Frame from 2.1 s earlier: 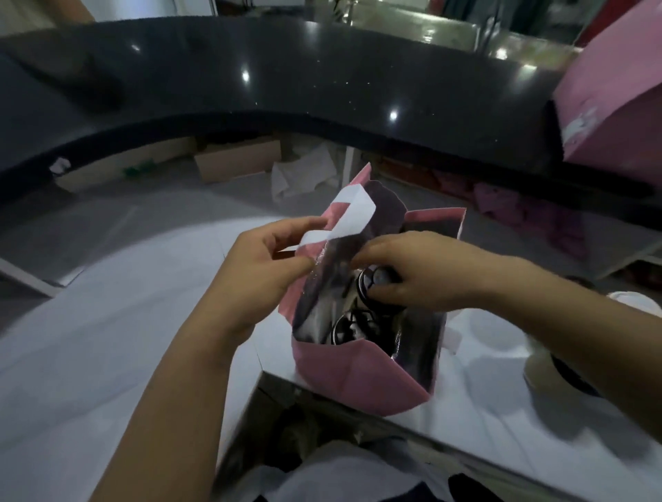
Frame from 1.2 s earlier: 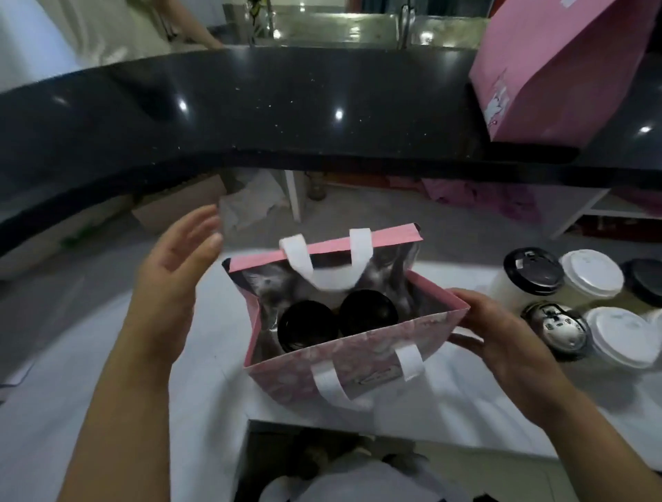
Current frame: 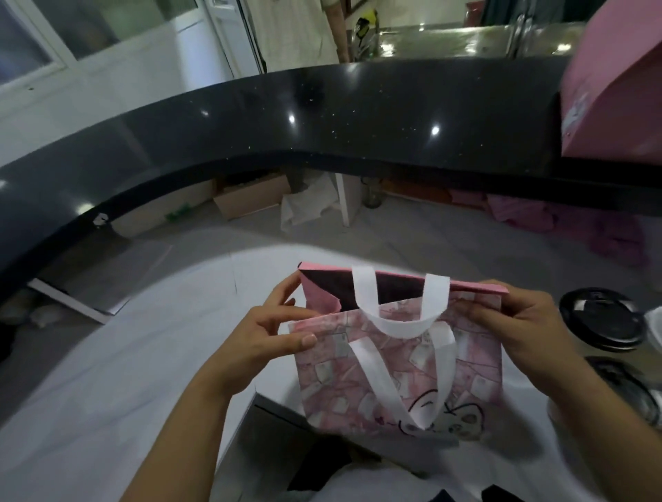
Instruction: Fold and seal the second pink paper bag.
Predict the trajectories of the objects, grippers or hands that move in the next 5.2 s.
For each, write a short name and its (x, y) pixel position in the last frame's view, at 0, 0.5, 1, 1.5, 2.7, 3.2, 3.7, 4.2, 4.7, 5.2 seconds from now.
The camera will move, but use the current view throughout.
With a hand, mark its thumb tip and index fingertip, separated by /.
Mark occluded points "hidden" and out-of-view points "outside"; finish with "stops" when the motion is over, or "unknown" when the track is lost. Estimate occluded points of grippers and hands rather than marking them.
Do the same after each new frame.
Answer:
pink cat-print bag with white handles: (398, 354) (422, 349) (420, 339) (427, 353) (414, 356) (418, 364) (417, 369) (426, 381) (420, 347) (411, 346)
left hand: (321, 331)/(328, 313) (347, 290)/(348, 276) (360, 375)/(358, 358) (366, 391)/(341, 315) (335, 318)/(343, 292) (324, 311)/(336, 296) (323, 298)/(329, 288) (325, 324)/(338, 316) (319, 314)/(325, 289) (380, 308)/(377, 287)
right hand: (463, 306)/(454, 289) (477, 281)/(476, 272) (499, 332)/(495, 262) (504, 358)/(486, 318) (488, 303)/(476, 287) (494, 285)/(482, 274) (497, 285)/(479, 269) (510, 302)/(491, 304) (512, 307)/(502, 291) (427, 296)/(415, 290)

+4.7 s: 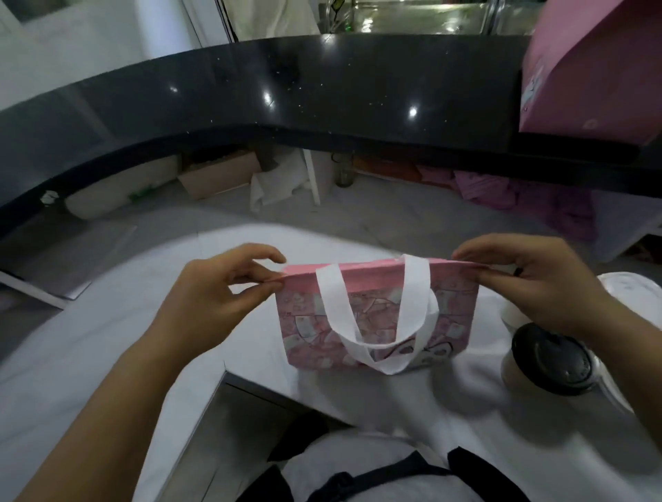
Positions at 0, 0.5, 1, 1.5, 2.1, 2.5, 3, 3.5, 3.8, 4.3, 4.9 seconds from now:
pink cat-print bag with white handles: (378, 316) (371, 317) (363, 315) (364, 317) (383, 296) (382, 282) (392, 281) (356, 276) (355, 268) (366, 256) (365, 252)
left hand: (279, 287)/(284, 261) (341, 281)/(340, 261) (309, 277)/(323, 267) (279, 280)/(291, 268) (342, 329)/(337, 308) (326, 344)/(314, 330) (316, 322)/(315, 315) (311, 274)/(311, 243) (304, 234)/(305, 229) (311, 348)/(324, 331) (292, 277)/(291, 271)
right hand: (465, 276)/(455, 260) (387, 268)/(376, 263) (403, 280)/(412, 278) (433, 274)/(421, 280) (435, 201)/(428, 181) (443, 340)/(455, 352) (418, 369)/(420, 382) (433, 383)/(423, 362) (369, 375)/(390, 331) (366, 330)/(393, 299) (329, 326)/(344, 350)

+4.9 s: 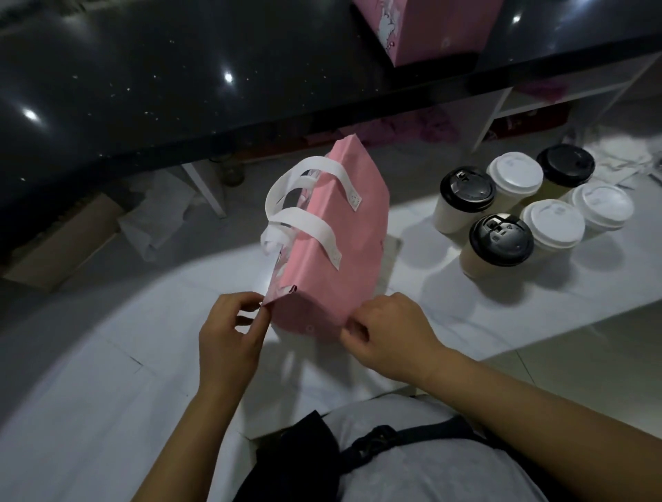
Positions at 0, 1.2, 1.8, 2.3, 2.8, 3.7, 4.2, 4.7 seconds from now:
pink cat-print bag with white handles: (329, 240) (352, 287) (365, 281) (362, 279) (358, 279) (343, 275) (310, 152) (300, 23)
left hand: (268, 306)/(264, 301) (371, 197)/(349, 200) (360, 199)/(353, 210) (342, 168)/(346, 177) (271, 285)/(282, 285) (280, 280)/(313, 279) (239, 203)/(265, 203) (223, 53)/(250, 58)
right hand: (342, 327)/(371, 339) (455, 330)/(454, 327) (476, 326)/(481, 334) (448, 338)/(457, 356) (425, 280)/(413, 286) (386, 260)/(354, 272) (409, 152)/(365, 145) (334, 134)/(363, 45)

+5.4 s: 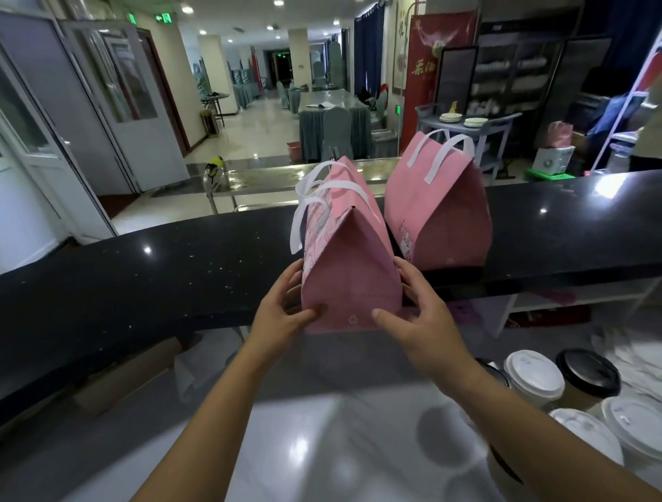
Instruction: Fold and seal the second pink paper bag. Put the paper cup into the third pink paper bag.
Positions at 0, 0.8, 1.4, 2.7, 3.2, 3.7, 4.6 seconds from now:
pink cat-print bag with white handles: (348, 254) (365, 211) (358, 240) stops
white paper cup with black lid: (490, 375) (490, 375) (490, 375) (490, 375) (490, 375) (490, 375) (487, 388)
left hand: (326, 308)/(309, 258) (346, 265)/(320, 229) outside unknown
right hand: (374, 311)/(389, 257) (394, 264)/(406, 220) outside/(254, 493) unknown

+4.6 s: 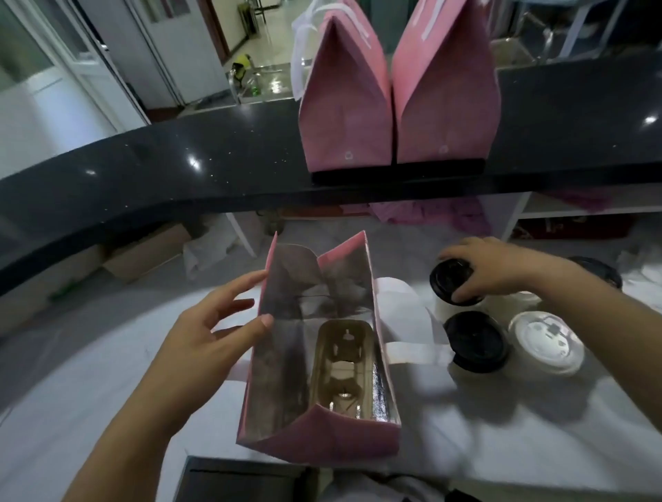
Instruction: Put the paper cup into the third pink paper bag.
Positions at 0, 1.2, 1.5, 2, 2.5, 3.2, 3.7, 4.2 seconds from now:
pink cat-print bag with white handles: (323, 357) (282, 354) (280, 351) (276, 350) (276, 343) (286, 350) (290, 352) (307, 346)
white paper cup with black lid: (456, 287) (314, 310) (325, 322) (342, 334) (337, 333) (325, 333) (331, 331) (331, 331)
left hand: (270, 311)/(271, 267) (243, 302)/(241, 263) (235, 303)/(234, 264) (222, 312)/(232, 269) (224, 311)/(232, 267) (243, 309)/(242, 265) (255, 325)/(242, 260) (247, 360)/(257, 306)
right hand: (452, 299)/(435, 256) (271, 345)/(239, 277) (297, 339)/(274, 294) (327, 344)/(304, 305) (320, 340)/(303, 301) (294, 334)/(292, 304) (444, 359)/(451, 307) (459, 368)/(438, 318)

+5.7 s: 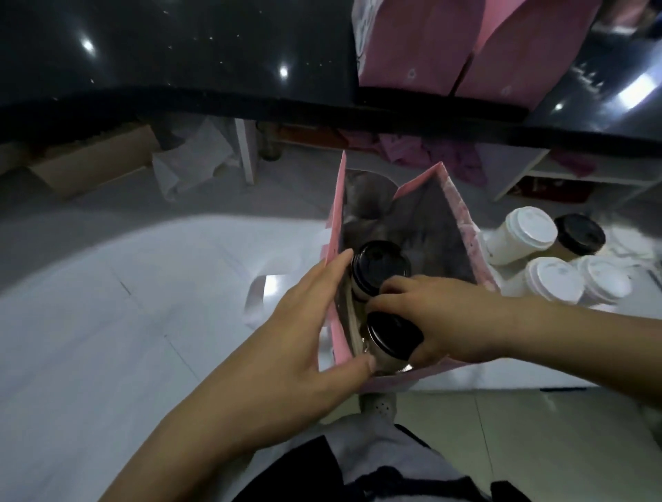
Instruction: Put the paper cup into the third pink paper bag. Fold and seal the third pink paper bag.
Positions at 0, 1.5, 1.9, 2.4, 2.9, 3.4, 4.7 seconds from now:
pink cat-print bag with white handles: hidden (440, 301) (434, 292) (431, 272) (458, 269) (440, 285) (458, 301)
white paper cup with black lid: (379, 269) (379, 269) (379, 269) (406, 266) (444, 286) (445, 284) hidden
brown paper cup with black lid: (391, 340) (399, 325) (399, 325) (405, 321) (403, 283) (390, 272) hidden
right hand: (400, 358)/(359, 305) (387, 259)/(381, 241) (422, 190)/(418, 185) (500, 200)/(492, 208) (562, 317)/(535, 304) (489, 331)/(496, 281) (538, 265)/(522, 257)

